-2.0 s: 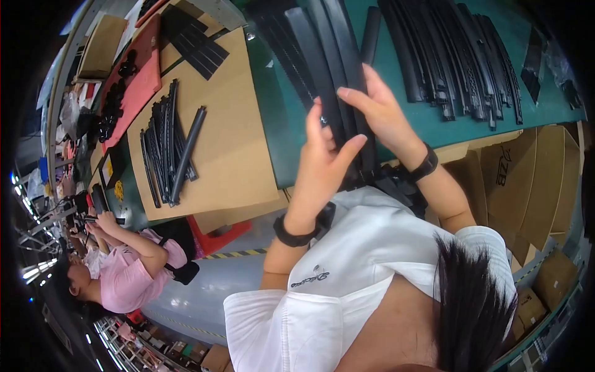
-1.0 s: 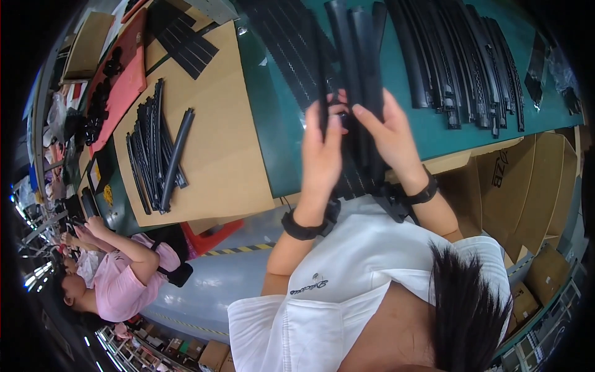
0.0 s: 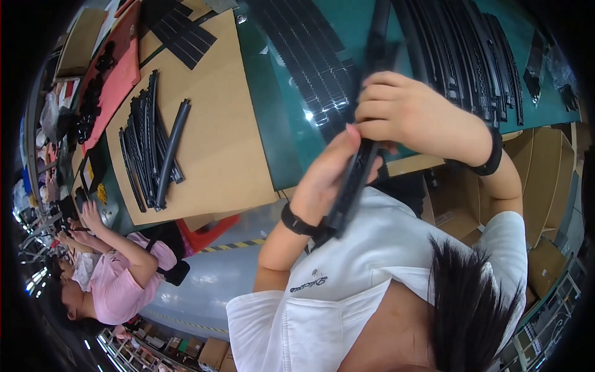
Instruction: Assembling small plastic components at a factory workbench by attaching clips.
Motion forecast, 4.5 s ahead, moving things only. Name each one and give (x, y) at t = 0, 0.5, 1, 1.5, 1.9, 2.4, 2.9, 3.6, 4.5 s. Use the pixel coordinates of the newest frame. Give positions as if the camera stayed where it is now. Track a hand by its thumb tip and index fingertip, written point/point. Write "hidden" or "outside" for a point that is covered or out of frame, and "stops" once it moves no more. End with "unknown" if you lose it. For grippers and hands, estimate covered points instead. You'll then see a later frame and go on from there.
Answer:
bundle of black plastic strips: (363, 149) (359, 132) (352, 143) (365, 117) (359, 126) (363, 138) (371, 143) (431, 177) (396, 121)
left hand: (353, 129)/(378, 132) (348, 124)/(367, 122) (339, 125)/(362, 124) (375, 138)/(377, 131) (385, 153)/(380, 136) (395, 161)/(388, 132) (406, 178)/(394, 149) (448, 192)/(444, 195) (326, 81)/(323, 74)
right hand: (387, 135)/(357, 127) (374, 127)/(341, 101) (368, 153)/(337, 118) (364, 82)/(358, 61) (352, 85)/(348, 69) (353, 103)/(366, 90) (360, 104)/(365, 87) (493, 124)/(481, 113) (388, 116)/(384, 106)

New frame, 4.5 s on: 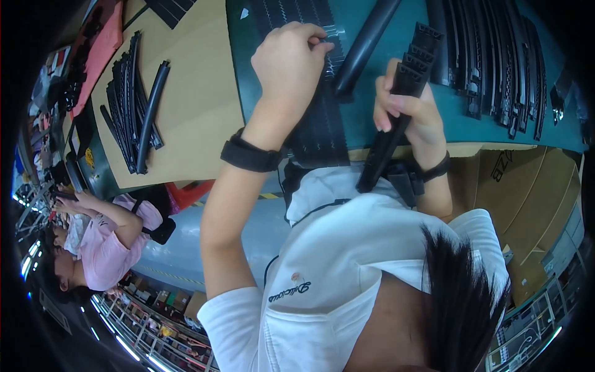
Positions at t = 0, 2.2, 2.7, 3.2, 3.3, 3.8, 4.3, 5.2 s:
bundle of black plastic strips: (400, 107) (432, 128) (424, 120) (431, 108) (430, 106) (425, 103) (430, 115) (432, 125)
left hand: (323, 46)/(320, 38) (369, 100)/(366, 93) (375, 66)/(372, 61) (333, 51)/(330, 39) (335, 51)/(332, 36) (349, 46)/(346, 46) (409, 85)/(406, 79) (417, 83)/(402, 51)
right hand: (391, 100)/(388, 86) (403, 148)/(394, 123) (404, 145)/(398, 123) (417, 114)/(409, 96) (415, 111)/(407, 96) (410, 118)/(401, 102) (407, 144)/(396, 128) (407, 152)/(400, 132)

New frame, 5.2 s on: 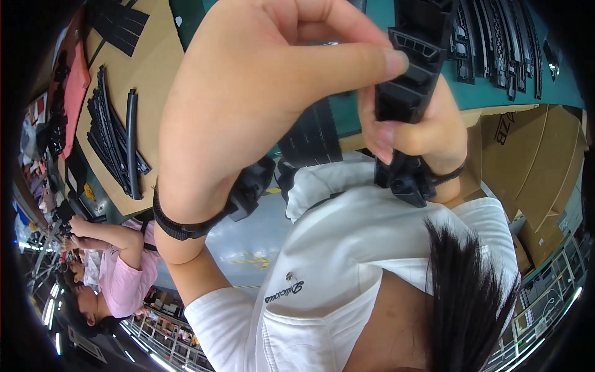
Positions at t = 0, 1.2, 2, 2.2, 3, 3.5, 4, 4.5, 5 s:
bundle of black plastic strips: (405, 98) (386, 56) (396, 68) (401, 79) (414, 90) (419, 87) (423, 74) (430, 78) (417, 96)
left hand: (375, 50)/(353, 16) (315, 39)/(314, 29) (362, 44)/(358, 42) (393, 44)/(386, 41) (399, 28)/(395, 25) (317, 34)/(314, 24) (327, 45)/(323, 37) (345, 29)/(342, 26) (385, 28)/(375, 23)
right hand: (381, 136)/(368, 114) (377, 79)/(366, 67) (382, 131)/(371, 114) (388, 144)/(376, 125) (391, 148)/(380, 129) (402, 122)/(388, 96) (405, 99)/(398, 74) (409, 117)/(400, 93) (393, 158)/(390, 125)

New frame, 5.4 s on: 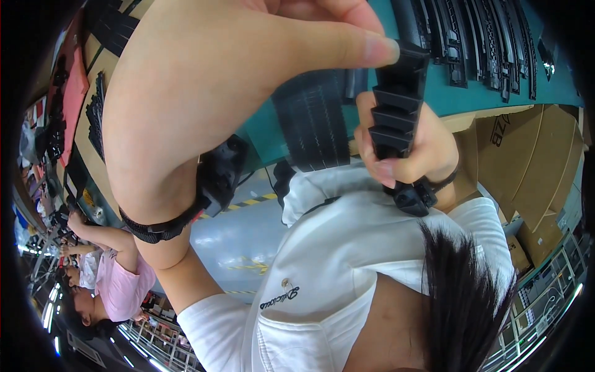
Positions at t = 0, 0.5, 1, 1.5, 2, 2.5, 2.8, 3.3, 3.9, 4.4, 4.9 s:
bundle of black plastic strips: (395, 116) (397, 121) (396, 124) (405, 120) (283, 225) (112, 148) (108, 128) (106, 155) stops
bundle of black plastic strips: hidden hidden hidden hidden hidden hidden (485, 19) (490, 31) (379, 62) (357, 70) (375, 61)
single black plastic strip: hidden hidden hidden hidden hidden hidden hidden hidden (348, 80) (298, 51) (261, 17)
left hand: (361, 37)/(354, 25) (375, 31)/(371, 22) (368, 44)/(373, 36) (363, 44)/(379, 37) (247, 112)/(335, 104) (119, 147)/(113, 143) (107, 135)/(91, 134) (437, 80)/outside (365, 82)/(359, 59) (335, 40)/(339, 42) (298, 12)/(274, 4)
right hand: (379, 174)/(378, 137) (378, 180)/(375, 137) (376, 181)/(376, 137) (384, 180)/(384, 137) (263, 267)/(225, 265) unknown

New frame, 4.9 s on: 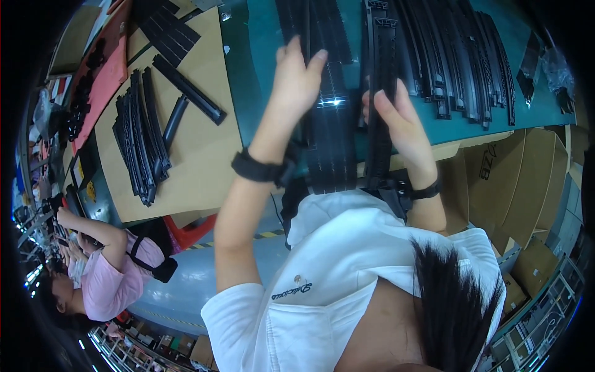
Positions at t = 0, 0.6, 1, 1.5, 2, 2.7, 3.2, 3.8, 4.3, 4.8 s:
bundle of black plastic strips: (381, 98) (371, 108) (390, 104) (350, 108) (340, 114) (363, 122) (375, 128) (416, 161) (415, 136) (412, 131)
left hand: (329, 58)/(309, 48) (377, 120)/(365, 89) (333, 97)/(333, 89) (349, 97)/(345, 90) (338, 88)/(342, 82) (392, 143)/(375, 109) (403, 166)/(392, 137) (419, 201)/(416, 192) (351, 97)/(342, 90) (343, 89)/(339, 84)
right hand: (376, 92)/(369, 76) (391, 82)/(376, 68) (400, 94)/(377, 75) (377, 104)/(369, 90) (355, 112)/(349, 102) (352, 92)/(342, 81) (363, 99)/(356, 82) (454, 139)/(438, 126) (412, 138)/(406, 134) (405, 135)/(401, 132)

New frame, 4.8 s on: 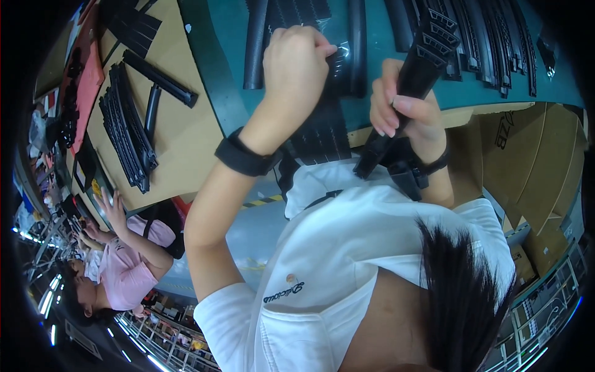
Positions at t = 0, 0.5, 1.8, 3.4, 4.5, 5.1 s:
bundle of black plastic strips: (407, 95) (408, 103) (409, 113) (420, 99) (407, 110) (408, 113)
left hand: (323, 46)/(317, 42) (360, 63)/(360, 57) (361, 49)/(355, 41) (333, 52)/(327, 47) unknown
right hand: (397, 101)/(393, 97) (386, 132)/(376, 118) (379, 143)/(376, 132) (404, 103)/(398, 97) (381, 159)/(376, 145) (377, 159)/(377, 146)

